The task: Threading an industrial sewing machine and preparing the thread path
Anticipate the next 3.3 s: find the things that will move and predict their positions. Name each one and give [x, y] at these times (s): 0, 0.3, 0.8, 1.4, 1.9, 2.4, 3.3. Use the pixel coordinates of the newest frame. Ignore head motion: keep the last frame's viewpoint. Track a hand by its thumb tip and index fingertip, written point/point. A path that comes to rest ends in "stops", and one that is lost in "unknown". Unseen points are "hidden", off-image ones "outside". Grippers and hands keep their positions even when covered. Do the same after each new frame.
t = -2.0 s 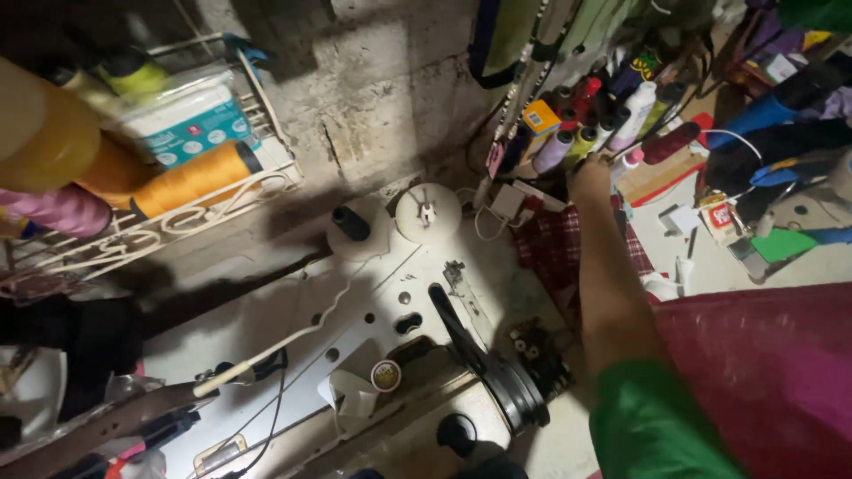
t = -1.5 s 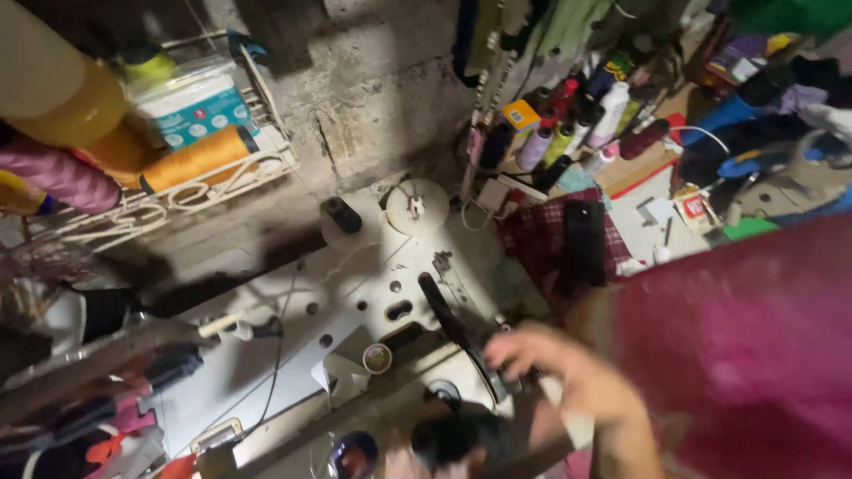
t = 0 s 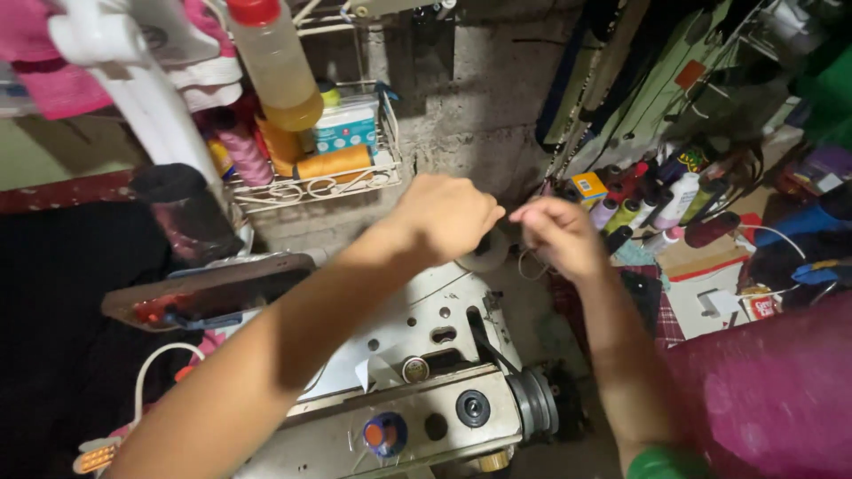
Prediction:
left hand: [499, 218]/[475, 230] [449, 260]/[443, 255] [488, 245]/[481, 245] [484, 243]/[508, 220] [508, 220]/[520, 180] [479, 187]/[476, 200] [477, 46]/[444, 82]
right hand: [519, 219]/[510, 220] [520, 221]/[522, 217] [499, 221]/[502, 223] [521, 220]/[512, 216] [514, 237]/[488, 215] [501, 194]/[498, 194] [486, 27]/[480, 28]

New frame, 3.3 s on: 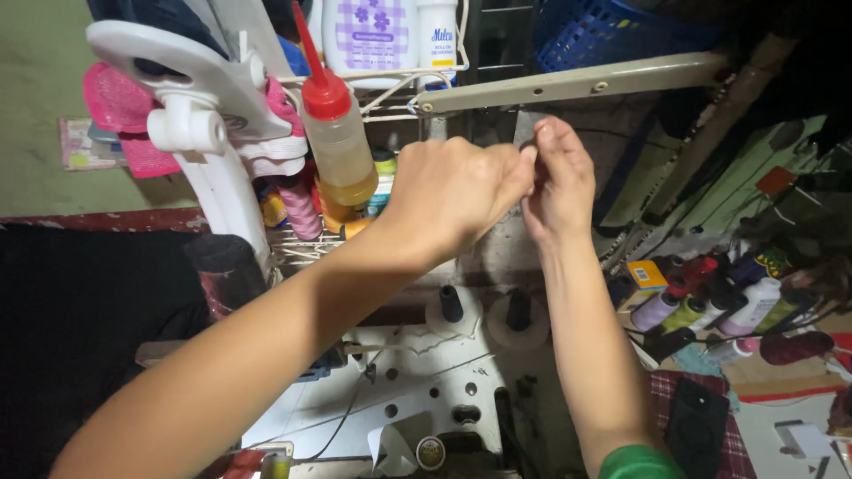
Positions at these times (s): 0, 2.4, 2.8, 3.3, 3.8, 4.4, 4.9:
left hand: [531, 162]/[494, 185] [704, 430]/[713, 444] [610, 359]/[593, 349] [538, 359]/[531, 359] [507, 345]/[505, 348] [510, 344]/[508, 352] [512, 350]/[509, 357]
right hand: [545, 130]/[539, 129] [654, 389]/[654, 409] [601, 395]/[594, 401] [558, 402]/[560, 401] [525, 385]/[524, 386] stops

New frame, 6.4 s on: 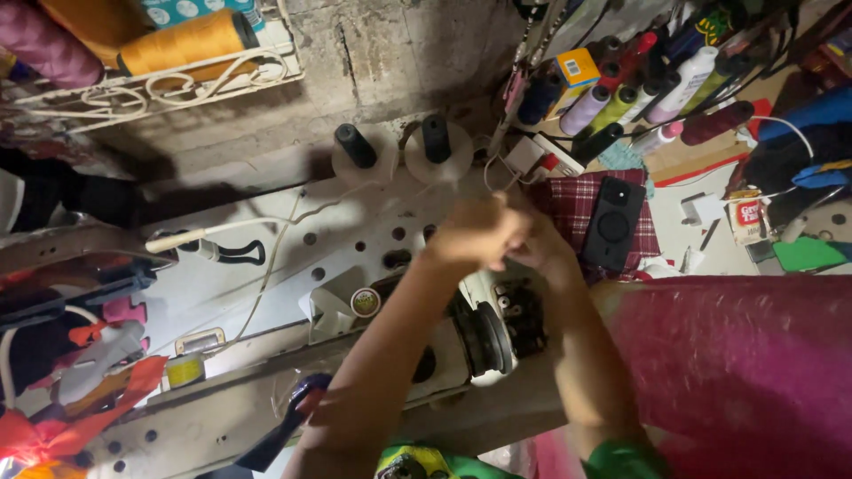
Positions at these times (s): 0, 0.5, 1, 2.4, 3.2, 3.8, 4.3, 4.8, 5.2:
left hand: [522, 257]/[508, 242] [483, 205]/[480, 214] [482, 205]/[473, 199] [451, 217]/[449, 205] [452, 218]/[453, 218] [463, 222]/[461, 228] [474, 223]/[476, 218] [567, 341]/[574, 334] [508, 434]/[516, 389]
right hand: [508, 226]/[509, 207] [476, 217]/[481, 201] [473, 208]/[474, 203] [463, 219]/[463, 218] [464, 222]/[464, 219] [464, 220]/[465, 225] [502, 200]/[500, 213] [472, 238]/[474, 242] [448, 226]/[464, 221]

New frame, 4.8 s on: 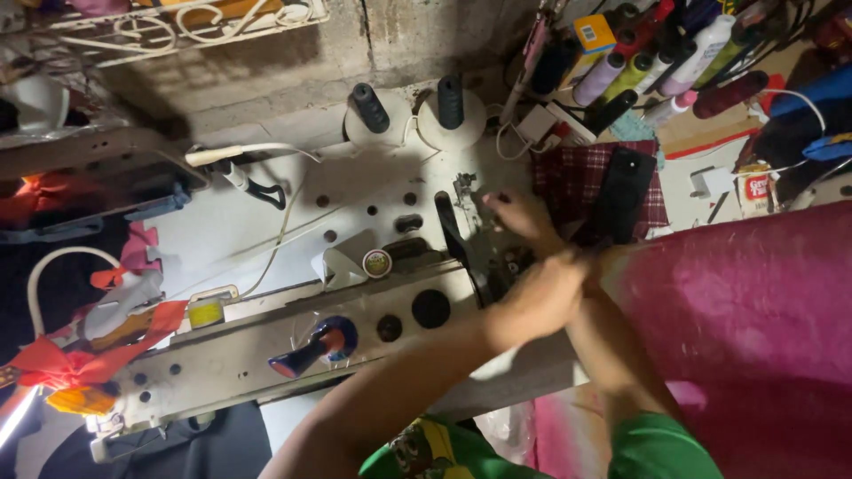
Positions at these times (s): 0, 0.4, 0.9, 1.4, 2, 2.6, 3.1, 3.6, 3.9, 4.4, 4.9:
left hand: [576, 285]/[582, 280] [521, 355]/[529, 319] [512, 307]/[513, 306] [514, 302]/[511, 305] [516, 289]/[511, 299] [517, 310]/[516, 310] [518, 305]/[517, 307] [515, 288]/[512, 299] [517, 291]/[514, 300] [513, 305]/[518, 306] [508, 206]/[503, 189]
right hand: [481, 199]/[482, 205] [458, 188]/[473, 183] [503, 182]/[505, 183] [462, 181]/[481, 170] [490, 177]/[491, 173] [477, 175]/[480, 170] [460, 180]/[472, 177] [477, 180]/[476, 183] [494, 177]/[491, 183] [479, 195]/[488, 221] [475, 195]/[484, 202]

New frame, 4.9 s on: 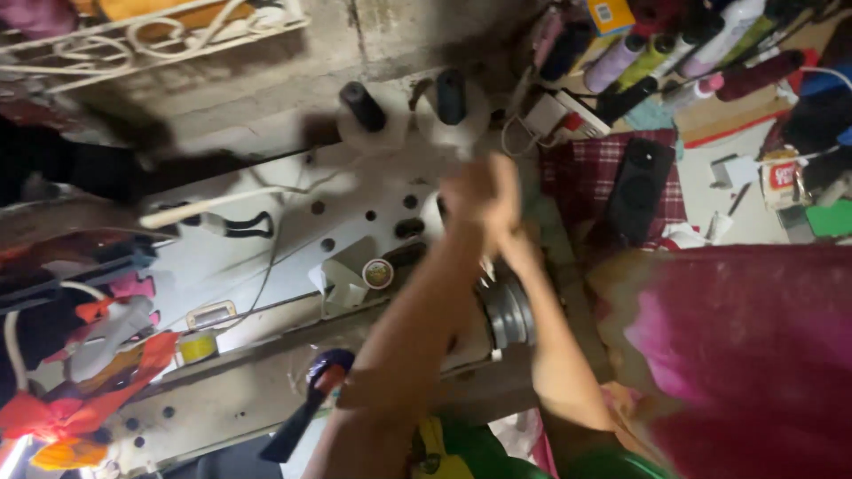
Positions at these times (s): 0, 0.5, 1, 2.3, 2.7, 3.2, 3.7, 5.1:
left hand: [517, 211]/[510, 192] [481, 197]/[484, 209] [473, 236]/[469, 240] [476, 207]/[473, 217] [480, 209]/[473, 215] [486, 217]/[473, 212] [487, 229]/[478, 227] [485, 239]/[478, 234]
right hand: [481, 202]/[490, 209] [485, 239]/[484, 251] [488, 185]/[489, 195] [488, 161]/[488, 163] [486, 160]/[488, 156] [470, 167]/[471, 162] [469, 167]/[480, 168] [496, 183]/[499, 176]

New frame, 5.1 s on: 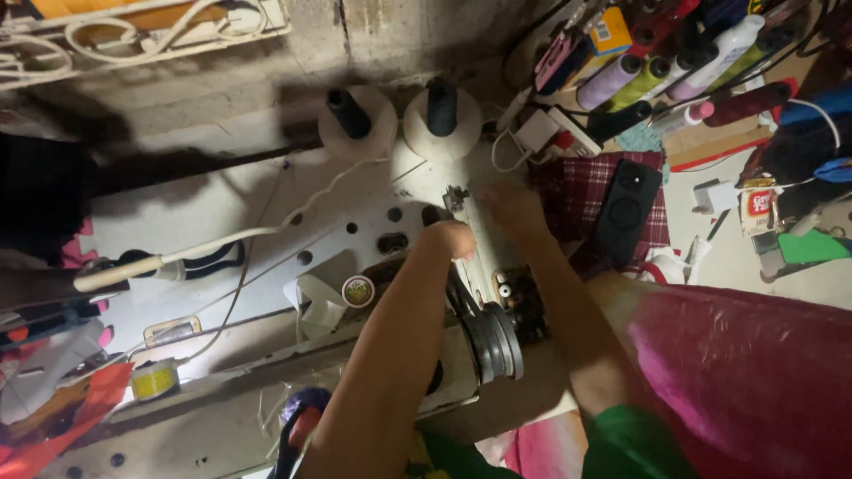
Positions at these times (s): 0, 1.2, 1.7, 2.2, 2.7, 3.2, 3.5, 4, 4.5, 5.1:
left hand: [470, 258]/[462, 251] [465, 179]/[457, 177] [688, 240]/[693, 290] unknown
right hand: [484, 202]/[487, 194] [515, 231]/[515, 216] [594, 295]/[604, 284] outside outside outside [574, 414]/[575, 400] [467, 190]/[460, 188] [471, 210]/[467, 204] [544, 263]/[516, 271]

